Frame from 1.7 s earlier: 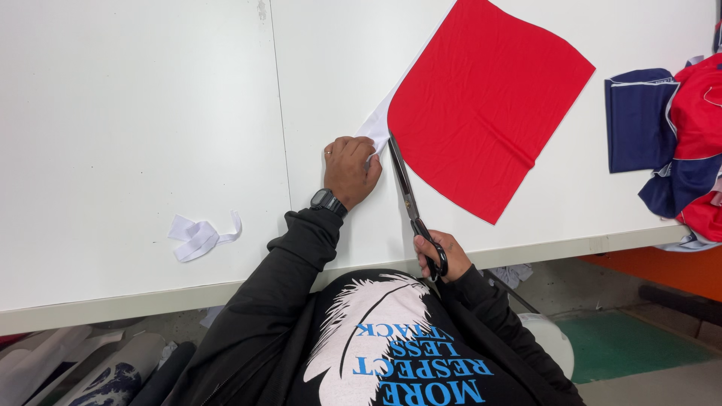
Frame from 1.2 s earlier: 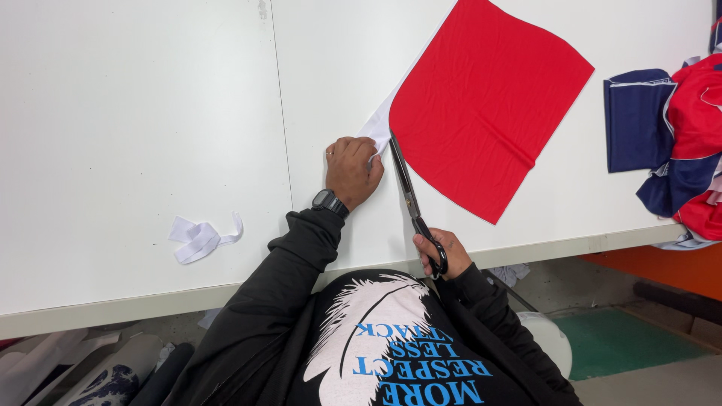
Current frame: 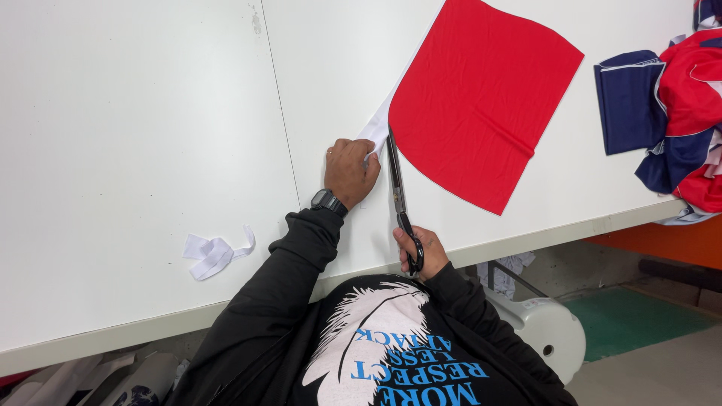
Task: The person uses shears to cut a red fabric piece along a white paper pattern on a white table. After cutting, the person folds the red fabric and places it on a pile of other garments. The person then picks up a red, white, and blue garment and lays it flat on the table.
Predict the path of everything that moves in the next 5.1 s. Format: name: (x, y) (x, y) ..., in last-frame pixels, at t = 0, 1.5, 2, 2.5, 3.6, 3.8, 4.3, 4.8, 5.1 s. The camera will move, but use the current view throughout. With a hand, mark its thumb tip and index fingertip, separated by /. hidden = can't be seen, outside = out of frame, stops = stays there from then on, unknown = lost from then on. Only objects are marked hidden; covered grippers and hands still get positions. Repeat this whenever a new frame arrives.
black-handled shears: (400, 204) (487, 204) (429, 256) (433, 238) (421, 238) (418, 242) (417, 244) (417, 237) (415, 233)
long white fabric trim strip: (375, 134) (346, 175) (364, 181) (360, 179) (358, 176) (359, 173) (341, 172) stops
left hand: (372, 155)/(371, 148) (378, 200)/(372, 181) (392, 198)/(389, 186) (390, 197)/(388, 186) (390, 194)/(386, 187) (386, 181)/(382, 177) (397, 186)/(393, 173) (397, 179)/(393, 176) (396, 178)/(392, 177)
right hand: (395, 228)/(400, 246) (480, 251)/(499, 239) (438, 294)/(436, 300) (443, 272)/(444, 282) (424, 270)/(429, 285) (426, 274)/(424, 288) (422, 275)/(417, 291) (420, 271)/(417, 284) (417, 266)/(415, 281)

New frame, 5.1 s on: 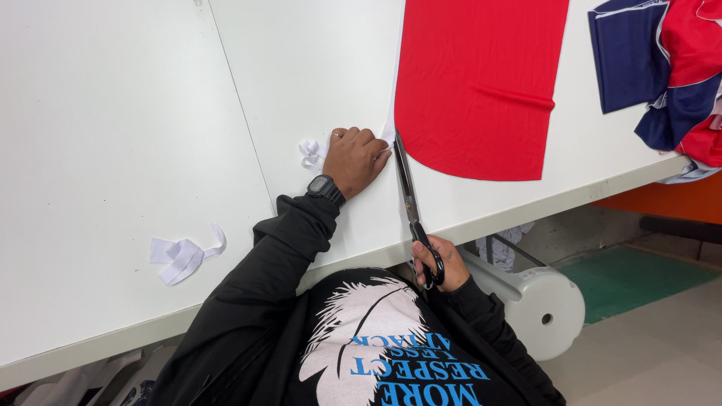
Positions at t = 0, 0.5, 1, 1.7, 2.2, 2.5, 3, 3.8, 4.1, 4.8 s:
black-handled shears: (411, 208) (410, 208) (409, 212) (401, 201) (397, 200) (396, 202) (396, 206) (394, 193) (394, 189) (400, 195)
long white fabric trim strip: (324, 151) (324, 151) (319, 149) (318, 146) (316, 146) (316, 147) (309, 153) (309, 151) (314, 148) (381, 161)
left hand: (386, 152)/(382, 151) (386, 151)/(382, 151) (379, 145)/(375, 145) (381, 147)/(373, 147) (379, 146)/(373, 147) (378, 145)/(370, 146) (372, 146)/(363, 147) (374, 147)/(364, 150) (380, 143)/(370, 145) (391, 135)/(395, 126)
right hand: (414, 241)/(415, 256) (410, 240)/(411, 257) (411, 244)/(409, 260) (399, 230)/(397, 248) (392, 230)/(392, 249) (393, 231)/(392, 249) (397, 234)/(393, 254) (393, 220)/(389, 242) stops

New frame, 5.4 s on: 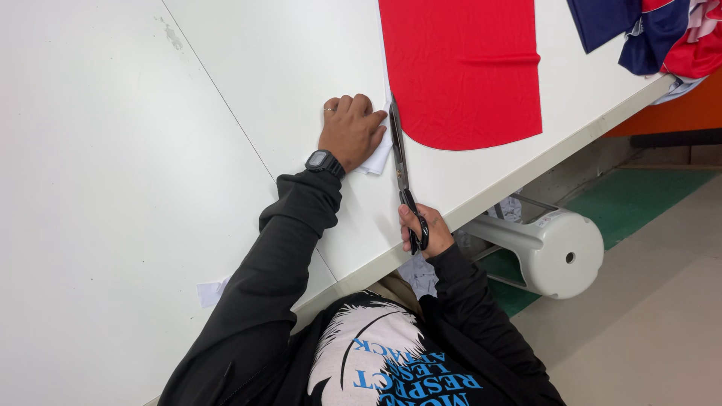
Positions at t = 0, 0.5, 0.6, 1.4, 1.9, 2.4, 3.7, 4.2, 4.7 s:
black-handled shears: (403, 177) (401, 173) (403, 172) (400, 156) (398, 149) (396, 143) (394, 127) (393, 118) (390, 111)
right hand: (402, 206)/(403, 225) (401, 202)/(403, 223) (406, 198)/(403, 220) (404, 182)/(402, 205) (404, 174)/(401, 199) (400, 168)/(398, 192) (400, 148)/(398, 174) (396, 142)/(397, 167) (389, 137)/(394, 158)

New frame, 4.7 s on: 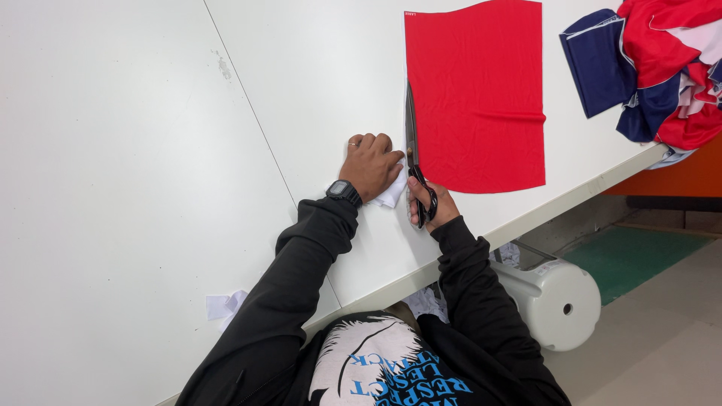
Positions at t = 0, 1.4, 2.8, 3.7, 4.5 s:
black-handled shears: (413, 153) (409, 142) (409, 126) (407, 117) (408, 109)
right hand: (410, 177)/(412, 197) (415, 160)/(412, 186) (414, 143)/(411, 170) (404, 136)/(408, 159) (410, 124)/(409, 151)

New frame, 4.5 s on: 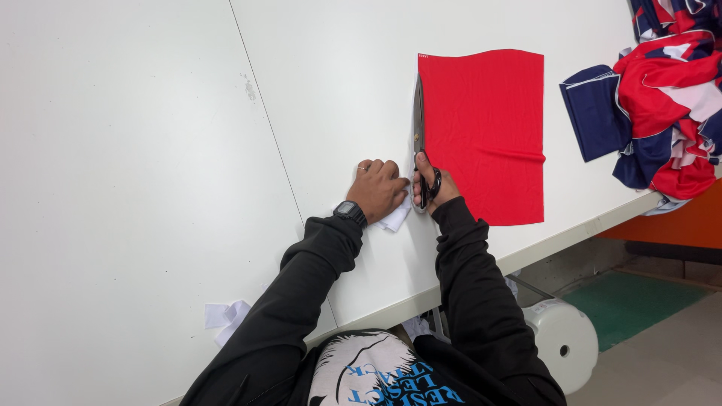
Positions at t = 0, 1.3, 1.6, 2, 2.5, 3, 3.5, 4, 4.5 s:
black-handled shears: (420, 140) (418, 129) (418, 132) (419, 128) (417, 123) (418, 118) (421, 114) (487, 205) (594, 208)
long white fabric trim strip: (397, 215) (396, 217) (395, 217) (395, 218) (394, 217) (394, 218) (398, 215) (372, 286) (373, 227)
left hand: (402, 192)/(403, 186) (403, 194)/(402, 187) (403, 194)/(403, 187) (402, 195)/(401, 187) (402, 195)/(401, 186) (402, 194)/(401, 187) (404, 193)/(404, 187) (379, 258)/(378, 257) (388, 230)/(375, 210)
right hand: (422, 154)/(418, 179) (423, 141)/(418, 166) (422, 144)/(417, 170) (421, 140)/(416, 165) (416, 137)/(415, 159) (421, 129)/(416, 155) (421, 124)/(419, 149) (476, 231)/(473, 240) (536, 239)/(544, 243)

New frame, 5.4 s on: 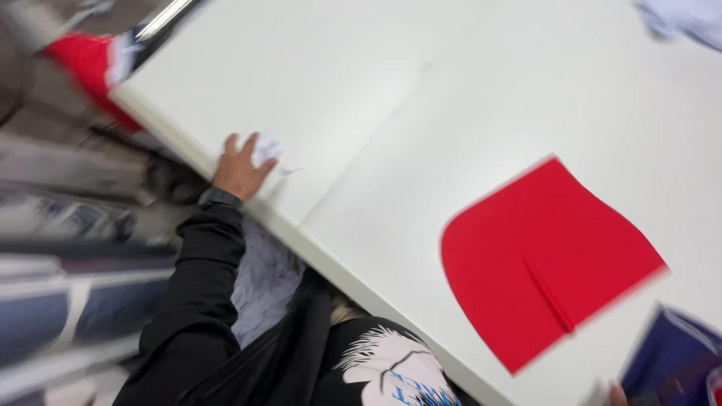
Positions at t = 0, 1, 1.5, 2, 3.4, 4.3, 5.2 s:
black-handled shears: hidden (668, 383) (687, 388) stops
red fabric piece: (544, 259) (521, 236) (501, 231) (467, 235) (579, 144) (504, 219) (493, 228)
left hand: (262, 167)/(247, 144) (456, 258)/(469, 232) (474, 204)/(477, 192) (605, 214)/(610, 210) (482, 87)/(487, 79) (397, 233)/(403, 228) (396, 250)/(396, 246)
right hand: (582, 352)/(601, 375) (610, 378)/(629, 405) (605, 383)/(620, 394) (489, 344)/(497, 357) outside (569, 341)/(579, 334) (557, 349)/(563, 343)

